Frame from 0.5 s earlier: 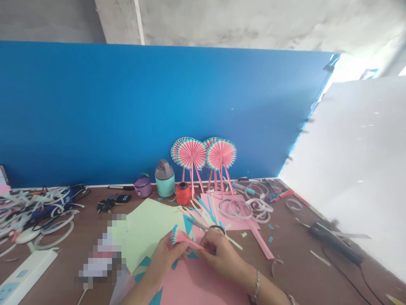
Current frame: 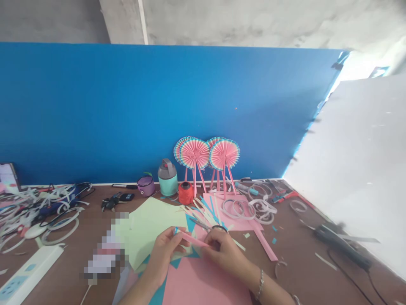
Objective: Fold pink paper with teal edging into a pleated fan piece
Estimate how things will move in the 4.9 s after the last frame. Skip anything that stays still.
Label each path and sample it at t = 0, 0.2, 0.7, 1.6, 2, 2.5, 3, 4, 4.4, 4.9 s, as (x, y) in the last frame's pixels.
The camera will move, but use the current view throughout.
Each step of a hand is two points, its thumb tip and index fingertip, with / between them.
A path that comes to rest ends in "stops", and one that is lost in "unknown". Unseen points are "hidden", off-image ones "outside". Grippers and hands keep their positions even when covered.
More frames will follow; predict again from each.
pleated pink paper with teal edging: (192, 240) (192, 238) (190, 235) (188, 231) stops
left hand: (184, 230)/(186, 231) (182, 228)/(185, 227) (178, 224)/(181, 224) (181, 226)/(182, 228) (181, 226)/(182, 228) (181, 226)/(181, 227) (180, 226)/(181, 226) (185, 230)/(187, 235) stops
right hand: (206, 248)/(209, 252) (204, 245)/(209, 251) (203, 242)/(206, 249) (206, 240)/(201, 232) (209, 242)/(200, 235) (205, 244)/(200, 232) (206, 240)/(201, 232) (205, 235)/(204, 235) (205, 236)/(204, 233) (206, 235)/(209, 236)

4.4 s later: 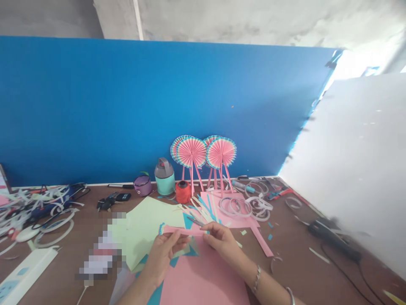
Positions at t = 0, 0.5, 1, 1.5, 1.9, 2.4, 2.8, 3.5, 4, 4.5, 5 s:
pleated pink paper with teal edging: (184, 231) (183, 232) (184, 231) (186, 227) (187, 226) (187, 225) (186, 227) (185, 229) (182, 233) (167, 238) (166, 240)
left hand: (184, 230)/(185, 234) (182, 230)/(185, 232) (179, 226)/(182, 231) (172, 223)/(173, 222) (172, 222)/(173, 221) (173, 223)/(173, 218) (171, 224)/(171, 219) (170, 223)/(171, 225) (183, 230)/(187, 228) (167, 219)/(173, 222) (168, 221)/(174, 226)
right hand: (202, 234)/(202, 231) (203, 233)/(206, 234) (204, 236)/(209, 236) (206, 232)/(212, 235) (206, 232)/(212, 234) (206, 232)/(211, 235) (205, 232)/(211, 235) (206, 232)/(211, 236) (201, 238)/(207, 240) (210, 236)/(204, 237) (208, 241)/(200, 238)

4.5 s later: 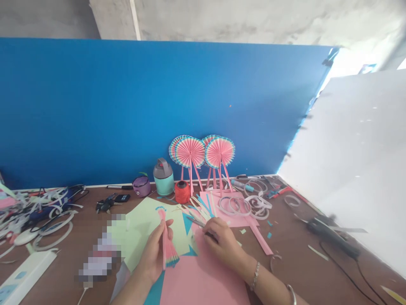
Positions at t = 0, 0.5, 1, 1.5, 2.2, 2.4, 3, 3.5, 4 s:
pleated pink paper with teal edging: (166, 238) (165, 240) (169, 226) (168, 225) (167, 225) (166, 229) (166, 225) stops
light green paper sheets: (148, 227) (148, 227) (155, 224) (157, 224) stops
left hand: (166, 219)/(172, 222) (168, 221)/(173, 226) (173, 228)/(173, 238) unknown

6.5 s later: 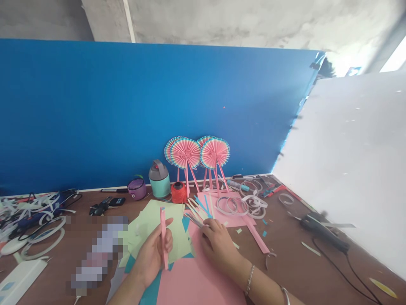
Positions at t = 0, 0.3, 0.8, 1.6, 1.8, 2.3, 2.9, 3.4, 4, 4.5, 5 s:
pleated pink paper with teal edging: (164, 238) (164, 238) (164, 241) (168, 246) (168, 245) (176, 250) (182, 258) (183, 258) (181, 257) (183, 249) (182, 248)
black-handled scissors: (200, 225) (203, 228) (203, 225) (202, 226) (203, 226) (192, 231) (190, 237) (190, 237) (191, 237) (202, 223) (203, 225)
left hand: (165, 223)/(172, 220) (165, 224)/(170, 223) (169, 226)/(171, 231) (170, 230)/(175, 229) (170, 230)/(176, 230) (174, 235)/(178, 237) (179, 242)/(182, 244) (181, 243)/(183, 245) (180, 242)/(183, 244) (179, 240)/(184, 238) (178, 239)/(183, 236)
right hand: (206, 237)/(200, 237) (214, 238)/(209, 236) (212, 237)/(205, 228) (207, 237)/(204, 230) (209, 236)/(206, 233) (204, 241)/(192, 229) (200, 247)/(189, 235) (200, 247)/(189, 235) (201, 246)/(190, 236) (209, 232)/(203, 228) (211, 231)/(206, 230)

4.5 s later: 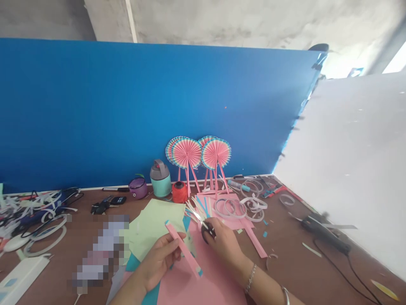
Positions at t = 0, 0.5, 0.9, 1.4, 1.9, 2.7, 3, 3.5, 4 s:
pleated pink paper with teal edging: (183, 248) (183, 247) (182, 245) (176, 238) (164, 241) (153, 232) (153, 230) (157, 227) (160, 231)
black-handled scissors: (202, 223) (204, 225) (203, 226) (203, 225) (203, 226) (204, 225) (204, 224) (204, 224) (197, 232)
left hand: (180, 239)/(185, 237) (179, 238)/(183, 235) (178, 238)/(182, 235) (173, 231)/(171, 237) (166, 226)/(171, 225) (158, 224)/(158, 214) (159, 223)/(160, 211) (164, 224)/(162, 215) (165, 223)/(163, 219)
right hand: (210, 232)/(204, 228) (211, 231)/(206, 229) (211, 232)/(206, 231) (210, 232)/(206, 232) (210, 234)/(206, 232) (209, 230)/(208, 230) (210, 230)/(207, 229) (210, 230)/(208, 230) (207, 241)/(202, 238)

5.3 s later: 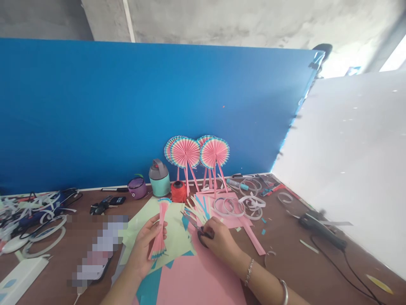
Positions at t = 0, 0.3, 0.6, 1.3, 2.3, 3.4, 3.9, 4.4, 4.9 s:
black-handled scissors: (199, 229) (197, 234) stops
left hand: (163, 224)/(161, 214) (163, 223)/(160, 214) (163, 224)/(160, 215) (166, 228)/(169, 224) (166, 226)/(166, 221) (156, 222)/(156, 218) (156, 222)/(156, 218) (157, 223)/(156, 219) (165, 224)/(163, 219)
right hand: (205, 236)/(206, 237) (206, 244)/(201, 242) (206, 246)/(198, 242) (204, 246)/(197, 242) (203, 237)/(198, 239) outside/(168, 296) (174, 302)/(168, 290) outside/(164, 299) (182, 292)/(178, 257)

